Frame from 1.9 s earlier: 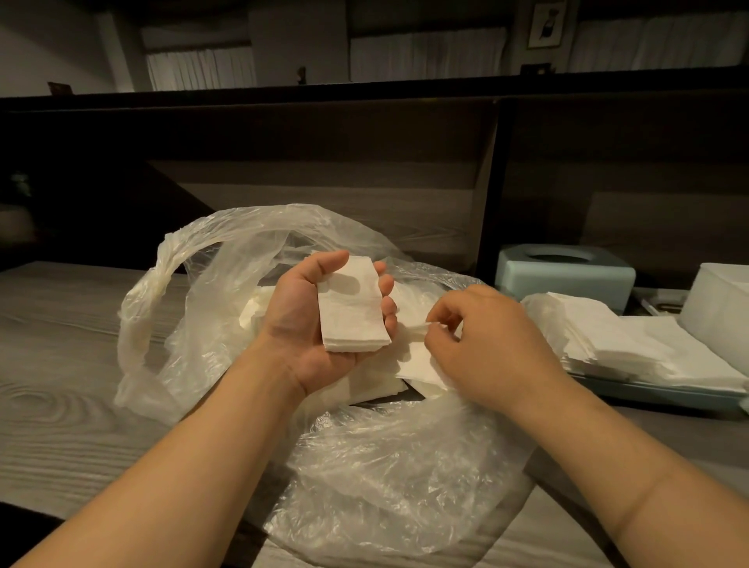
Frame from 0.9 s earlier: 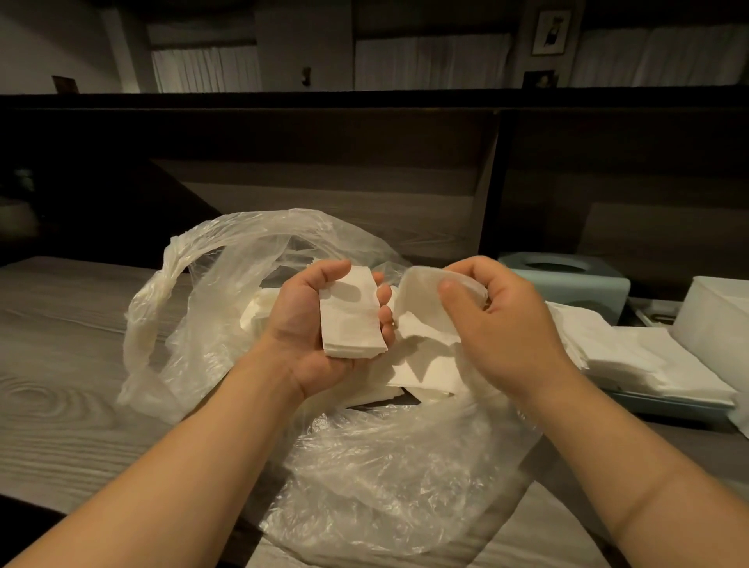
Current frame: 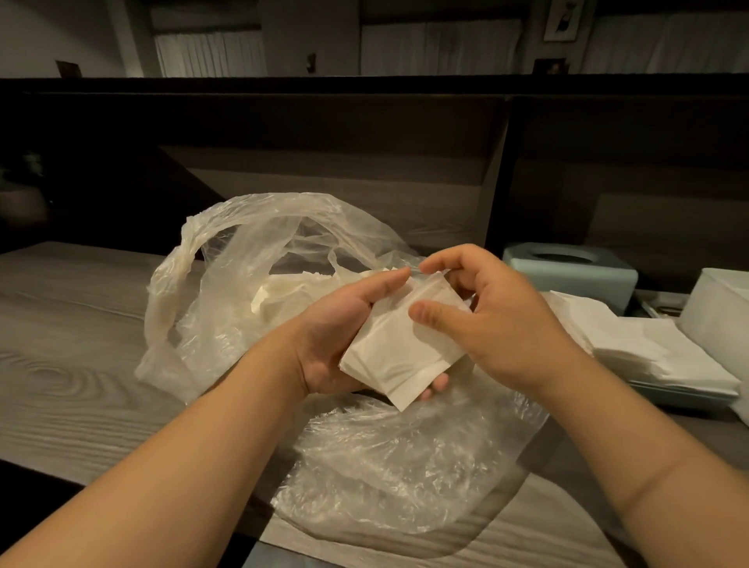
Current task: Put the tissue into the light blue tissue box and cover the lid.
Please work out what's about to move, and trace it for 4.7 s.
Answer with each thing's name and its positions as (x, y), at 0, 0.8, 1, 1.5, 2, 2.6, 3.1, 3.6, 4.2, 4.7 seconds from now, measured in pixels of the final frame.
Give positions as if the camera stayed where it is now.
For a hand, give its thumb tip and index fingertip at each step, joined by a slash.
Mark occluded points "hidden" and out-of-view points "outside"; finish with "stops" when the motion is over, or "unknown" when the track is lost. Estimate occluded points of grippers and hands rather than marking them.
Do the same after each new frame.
stack of folded white tissues: (384, 334) (395, 333) (399, 331) (393, 318) (355, 283) (350, 281) (351, 281) (349, 283) (359, 294) (371, 297)
white folded tissue: hidden hidden hidden hidden (413, 340) (395, 327) (388, 334) (389, 319) (388, 309) (418, 285)
left hand: (418, 275)/(456, 319) (400, 244)/(465, 310) (429, 273)/(467, 313) (422, 279)/(452, 300) (356, 237)/(391, 248) (349, 233)/(384, 247) (349, 234)/(384, 248) (351, 240)/(383, 252) (387, 258)/(412, 286) (368, 224)/(420, 259)
right hand: (409, 301)/(420, 265) (423, 288)/(422, 273) (428, 282)/(427, 264) (456, 270)/(439, 252) (379, 369)/(380, 344) (368, 362)/(362, 358) (366, 362)/(366, 368) (428, 281)/(424, 296) (409, 294)/(406, 289) (446, 271)/(436, 289)

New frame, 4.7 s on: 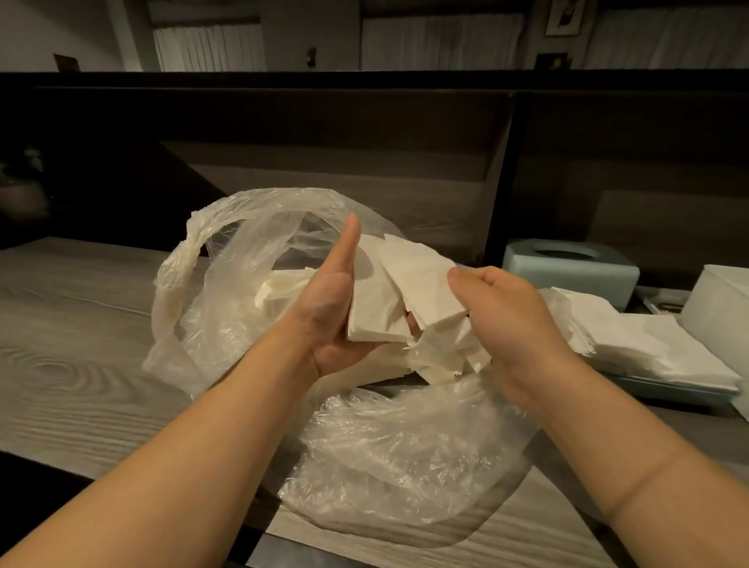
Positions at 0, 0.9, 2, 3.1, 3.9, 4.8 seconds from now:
stack of folded white tissues: (374, 293) (396, 309) (403, 313) (369, 292) stops
white folded tissue: (421, 281) (411, 309) (407, 313) hidden hidden hidden
white folded tissue: hidden hidden hidden (445, 371) (437, 331) (440, 328)
left hand: (371, 220)/(423, 255) (378, 228)/(438, 277) (413, 244)/(466, 293) (374, 241)/(407, 266) (375, 242)/(405, 265) (373, 243)/(401, 266)
right hand: (449, 268)/(439, 285) (427, 265)/(412, 273) (436, 260)/(436, 259) (414, 318)/(429, 328) (433, 337)/(427, 325) (435, 338)/(422, 327)

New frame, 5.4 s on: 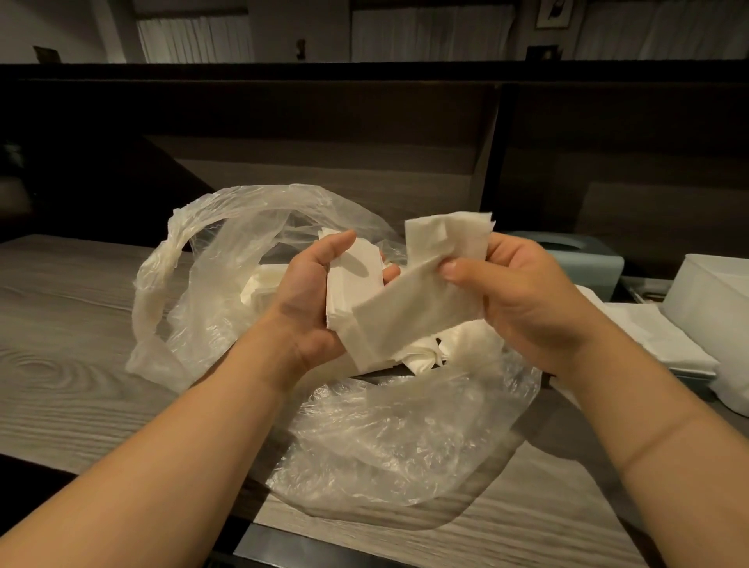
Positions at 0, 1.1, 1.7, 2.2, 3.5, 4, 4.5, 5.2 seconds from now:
stack of folded white tissues: (353, 278) (380, 287) (378, 333) (387, 336) (357, 280) stops
white folded tissue: (421, 290) (361, 337) (374, 310) (418, 270) hidden hidden hidden hidden
white folded tissue: hidden hidden hidden hidden hidden (414, 344) (405, 336) (425, 304)
left hand: (360, 237)/(385, 258) (387, 244)/(418, 274) (382, 239)/(434, 288) (405, 250)/(458, 300) (362, 227)/(401, 250) stops
right hand: (433, 270)/(421, 257) (370, 310)/(394, 267) (407, 282)/(401, 271) (434, 254)/(427, 243) (413, 303)/(417, 294) (396, 344)/(398, 324) (415, 314)/(408, 315) (425, 281)/(435, 295)

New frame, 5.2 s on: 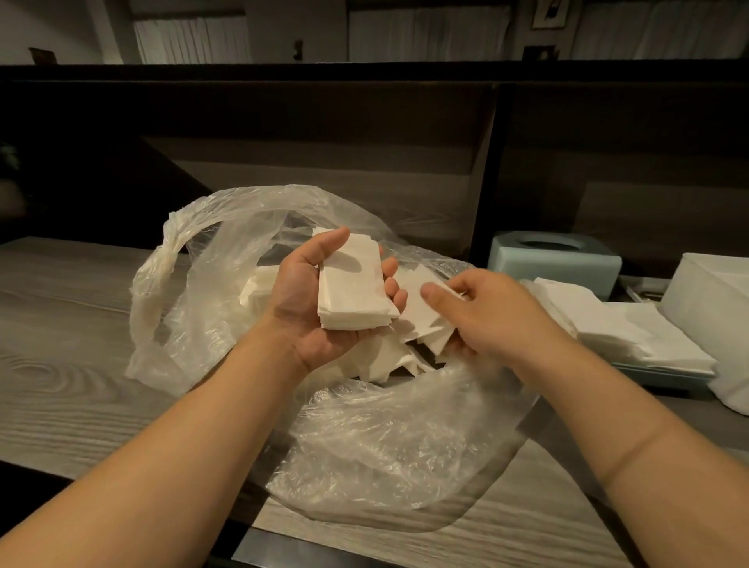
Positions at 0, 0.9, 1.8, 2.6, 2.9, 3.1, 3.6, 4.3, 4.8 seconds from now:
stack of folded white tissues: (353, 282) (359, 288) (382, 299) (386, 302) (389, 302) (386, 300) (375, 293) (372, 295) (393, 320)
white folded tissue: (424, 305) (443, 229) (390, 293) (403, 291) (404, 292) (394, 294) (385, 290) (406, 293) (401, 315)
left hand: (359, 233)/(395, 251) (369, 239)/(399, 259) (397, 238)/(412, 271) (378, 228)/(430, 273) (394, 238)/(440, 283) (397, 238)/(440, 284) (374, 230)/(427, 274) (367, 228)/(432, 282) (401, 236)/(464, 289)
right hand: (424, 281)/(433, 296) (450, 251)/(434, 250) (413, 270)/(440, 262) (416, 272)/(413, 291) (420, 279)/(425, 296) (425, 259)/(443, 253) (368, 323)/(377, 292) (438, 264)/(428, 284) (429, 255)/(415, 258)

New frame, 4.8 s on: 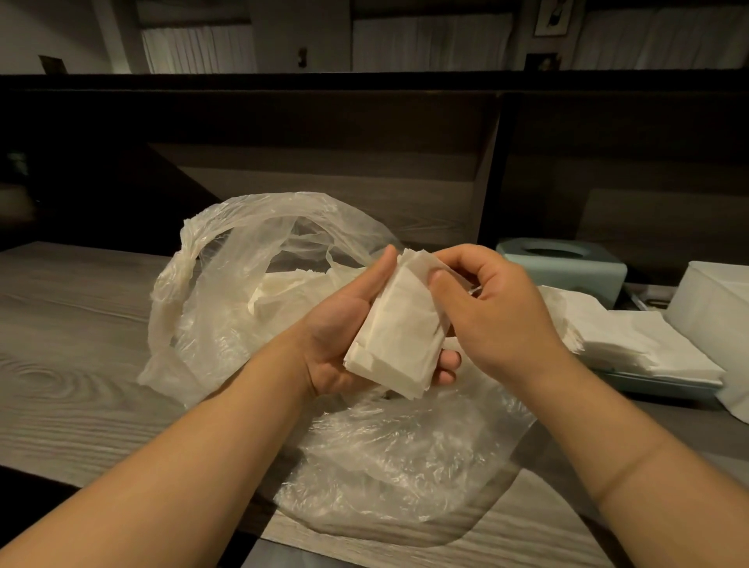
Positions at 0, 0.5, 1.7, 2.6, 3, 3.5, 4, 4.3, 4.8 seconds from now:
stack of folded white tissues: (398, 328) (384, 306) (349, 281) (347, 269) (384, 304) (394, 307) (402, 320) (440, 357) (682, 372)
white folded tissue: hidden hidden (381, 393) (380, 317) (401, 290) (401, 301) hidden hidden hidden
left hand: (406, 245)/(469, 297) (397, 244)/(437, 288) (346, 236)/(387, 259) (357, 243)/(388, 261) (378, 236)/(424, 265) (402, 256)/(436, 281) (420, 260)/(452, 279) (512, 326)/(523, 330) (689, 332)/(666, 363)
right hand: (433, 264)/(420, 267) (371, 321)/(388, 301) (377, 397)/(371, 354) (395, 305)/(389, 293) (415, 275)/(404, 286) (414, 273)/(413, 313) (411, 272)/(413, 244) (454, 302)/(440, 265) (717, 342)/(704, 326)

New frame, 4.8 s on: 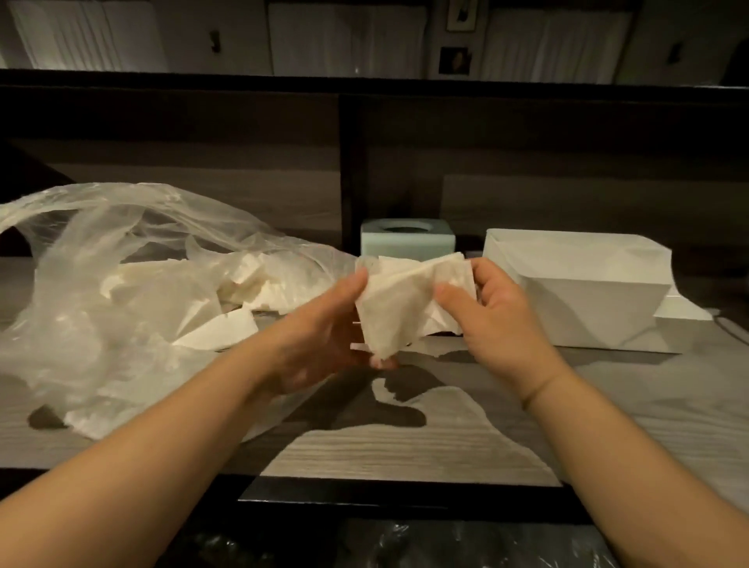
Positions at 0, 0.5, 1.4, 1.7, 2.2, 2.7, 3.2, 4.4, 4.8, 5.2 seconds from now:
stack of folded white tissues: (412, 301) (415, 348) (416, 345) (416, 345) (420, 344) (416, 345) (423, 355) (422, 339) (417, 316) (437, 353)
left hand: (389, 270)/(410, 297) (444, 378)/(432, 313) (420, 362)/(413, 319) (422, 366)/(414, 320) (424, 365)/(414, 317) (425, 373)/(415, 316) (428, 385)/(426, 319) (417, 353)/(410, 316) (425, 359)/(423, 326) (428, 375)/(416, 318)
right hand: (434, 278)/(432, 269) (436, 359)/(414, 314) (456, 348)/(484, 348) (452, 351)/(462, 342) (457, 347)/(467, 346) (453, 345)/(462, 349) (434, 369)/(444, 330) (397, 322)/(404, 307) (418, 294)/(423, 275) (462, 367)/(462, 336)

